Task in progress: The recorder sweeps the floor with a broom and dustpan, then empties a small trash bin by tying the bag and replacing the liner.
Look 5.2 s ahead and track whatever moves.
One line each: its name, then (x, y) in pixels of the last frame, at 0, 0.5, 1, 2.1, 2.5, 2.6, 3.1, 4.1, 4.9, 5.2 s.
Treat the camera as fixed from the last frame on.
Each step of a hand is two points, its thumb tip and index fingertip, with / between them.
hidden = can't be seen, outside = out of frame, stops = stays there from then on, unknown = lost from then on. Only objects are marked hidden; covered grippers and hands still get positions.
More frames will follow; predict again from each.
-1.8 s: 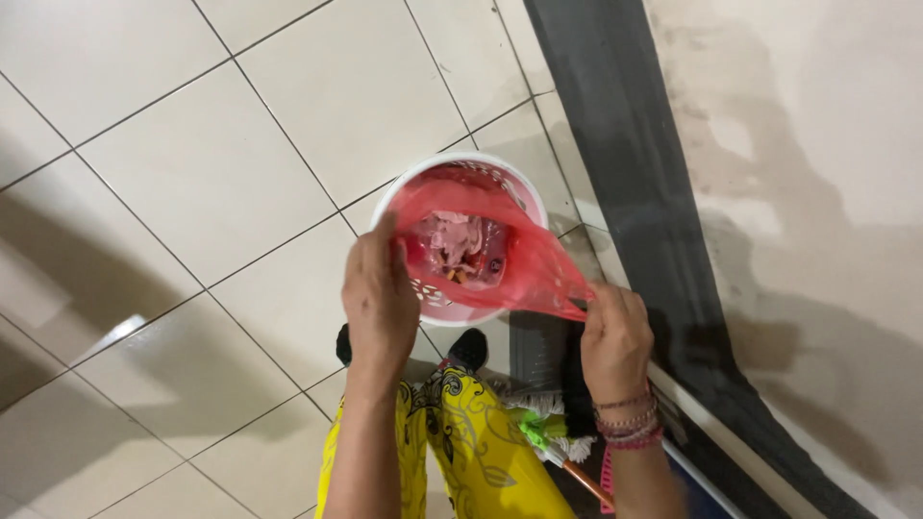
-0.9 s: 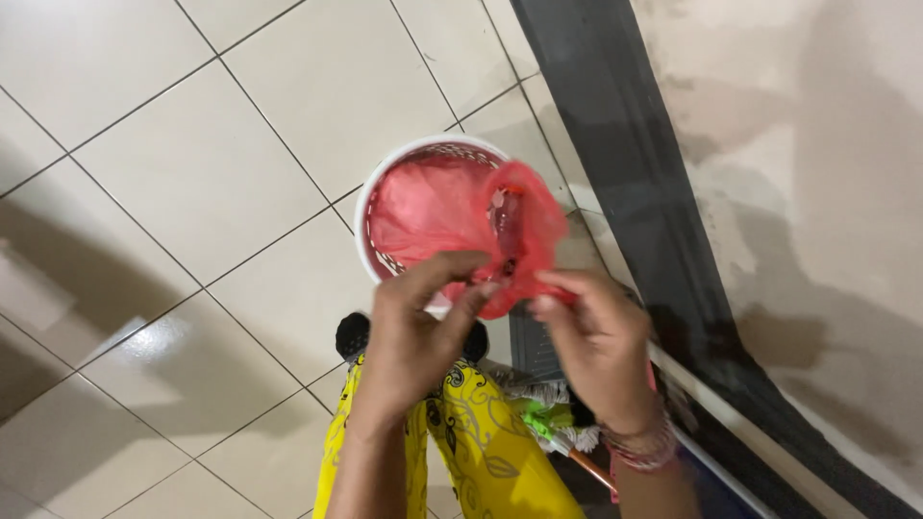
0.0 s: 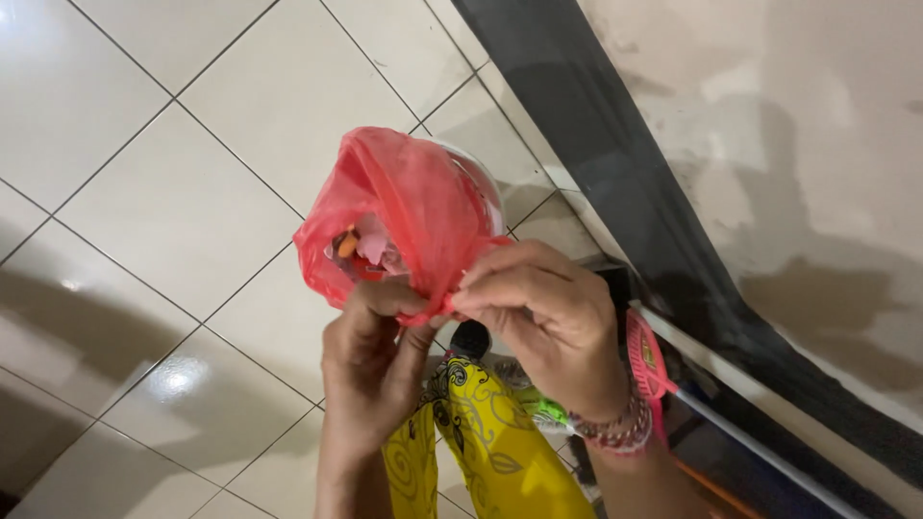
red plastic bag filled with trash: (401, 223) (419, 263) (422, 246) (447, 289) (474, 353) (501, 357) (598, 340) (569, 321) stops
empty red plastic bin liner: (412, 211) (412, 211) (412, 211) (412, 211) (412, 211) (412, 211) (412, 211) (412, 211) (437, 228) (475, 258)
white perforated waste basket: (469, 187) (469, 187) (469, 187) (469, 187) (469, 187) (469, 187) (469, 187) (469, 187) (424, 229) (455, 252)
left hand: (444, 322)/(428, 311) (461, 390)/(449, 378) (432, 328)/(415, 332) (238, 458)/(223, 473) (300, 429)/(287, 436) (382, 459)/(373, 460) outside/(659, 486) (503, 348)/(503, 332) (419, 320)/(391, 294) (442, 331)/(426, 309)
right hand: (472, 302)/(469, 295) (471, 313)/(469, 307) (465, 323)/(437, 275) (651, 319)/(659, 318) (680, 385)/(666, 381) (683, 426)/(661, 419) (647, 462)/(647, 425) (567, 362)/(587, 333) (483, 277)/(477, 269) (542, 301)/(528, 305)

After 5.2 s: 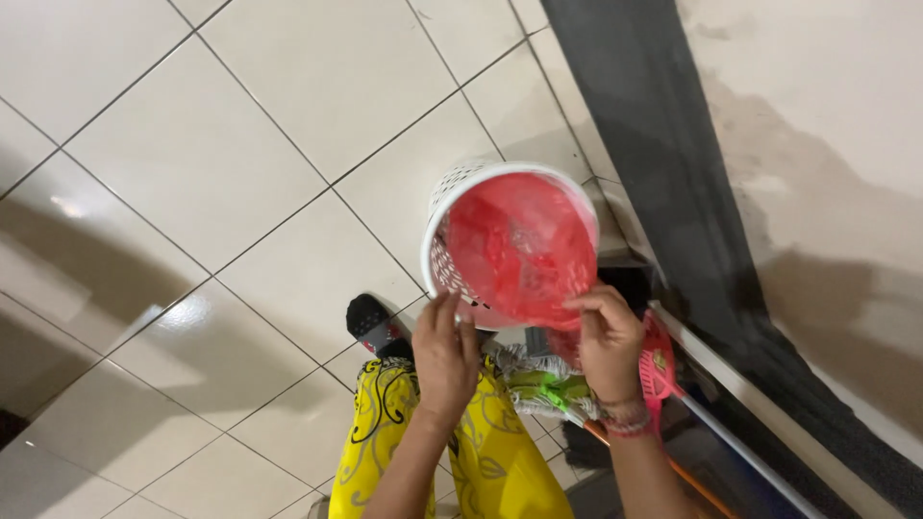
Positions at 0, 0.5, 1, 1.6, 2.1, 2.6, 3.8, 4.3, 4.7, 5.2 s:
empty red plastic bin liner: (519, 248) (602, 328) (641, 414) (592, 368) (581, 345) (532, 243) (519, 244) (514, 243) (512, 242) (530, 242)
white perforated waste basket: (505, 244) (555, 240) (555, 240) (555, 240) (555, 240) (555, 240) (555, 240) (555, 240) (555, 240) (574, 246)
left hand: (472, 319)/(457, 293) (477, 299)/(496, 253) (462, 373)/(483, 328) (464, 377)/(486, 371) (489, 329)/(530, 226) (478, 203)/(517, 158) (443, 287)/(429, 230) (445, 313)/(428, 288) (459, 319)/(455, 312) (456, 309)/(436, 279)
right hand: (582, 301)/(568, 304) (723, 339)/(718, 334) (837, 433)/(873, 387) (711, 340)/(702, 328) (657, 332)/(639, 326) (591, 235)/(591, 237) (531, 310)/(541, 262) (513, 325)/(523, 298) (505, 316)/(514, 316) (581, 308)/(611, 284)

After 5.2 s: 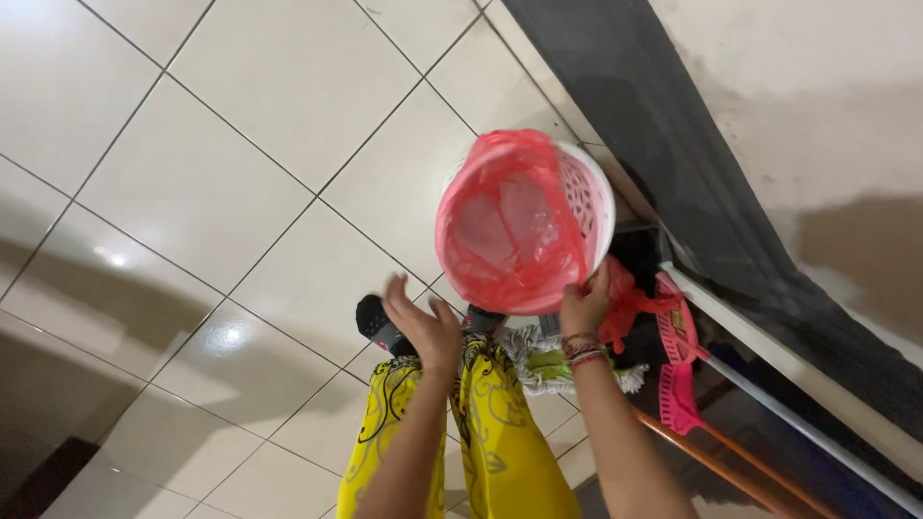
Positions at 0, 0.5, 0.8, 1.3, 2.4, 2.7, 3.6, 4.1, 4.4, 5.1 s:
empty red plastic bin liner: (509, 223) (475, 273) (463, 267) (445, 242) (442, 255) (440, 253) (443, 244) (459, 247) (462, 253) (483, 261)
white perforated waste basket: (525, 223) (475, 264) (453, 259) (435, 234) (419, 242) (420, 240) (428, 236) (450, 241) (455, 247) (475, 253)
left hand: (434, 303)/(408, 276) (423, 259)/(424, 214) (393, 235)/(390, 224) (375, 203)/(379, 205) (373, 217)/(374, 216) (367, 215)/(365, 213) (398, 186)/(396, 182) (400, 196)/(407, 194) (406, 199)/(406, 197) (417, 289)/(401, 277)
right hand: (573, 284)/(601, 255) (554, 249)/(556, 207) (537, 234)/(539, 212) (521, 177)/(522, 174) (508, 186)/(511, 183) (507, 191)/(506, 185) (498, 185)/(505, 181) (498, 166)/(495, 161) (503, 171)/(502, 173) (527, 199)/(529, 186)

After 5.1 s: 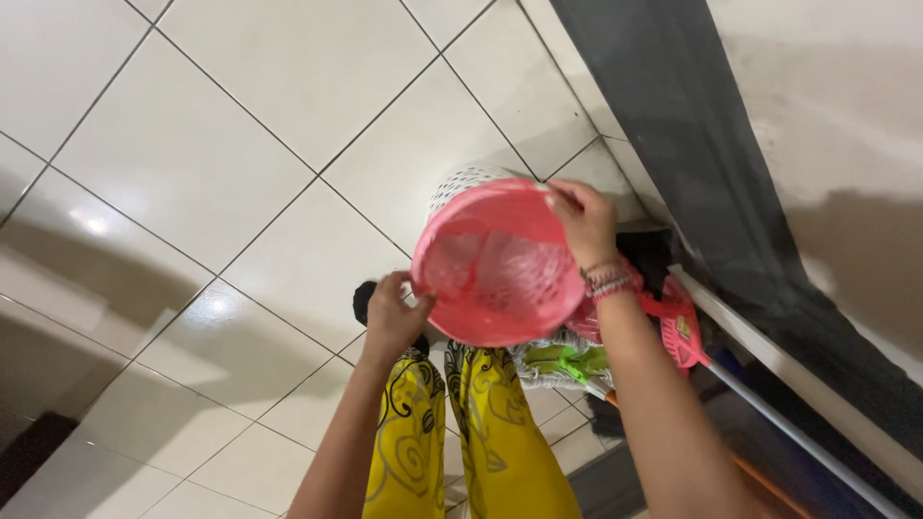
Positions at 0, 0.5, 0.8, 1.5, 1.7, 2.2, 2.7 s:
empty red plastic bin liner: (500, 262) (494, 252) (495, 241) (530, 153) (532, 131) (565, 150) (503, 157)
white perforated waste basket: (498, 257) (494, 252) (495, 241) (530, 153) (532, 131) (565, 150) (503, 157)
left hand: (426, 285)/(410, 272) (470, 168)/(468, 168) (460, 157)/(453, 157) (423, 158)/(429, 160) (441, 149)/(426, 124) (470, 156)/(464, 145) (426, 254)/(401, 225)
right hand: (550, 197)/(552, 183) (512, 153)/(516, 153) (541, 159)/(543, 150) (575, 224)/(579, 219) (582, 205)/(581, 196) (606, 223)/(599, 216) (552, 246)/(562, 238)

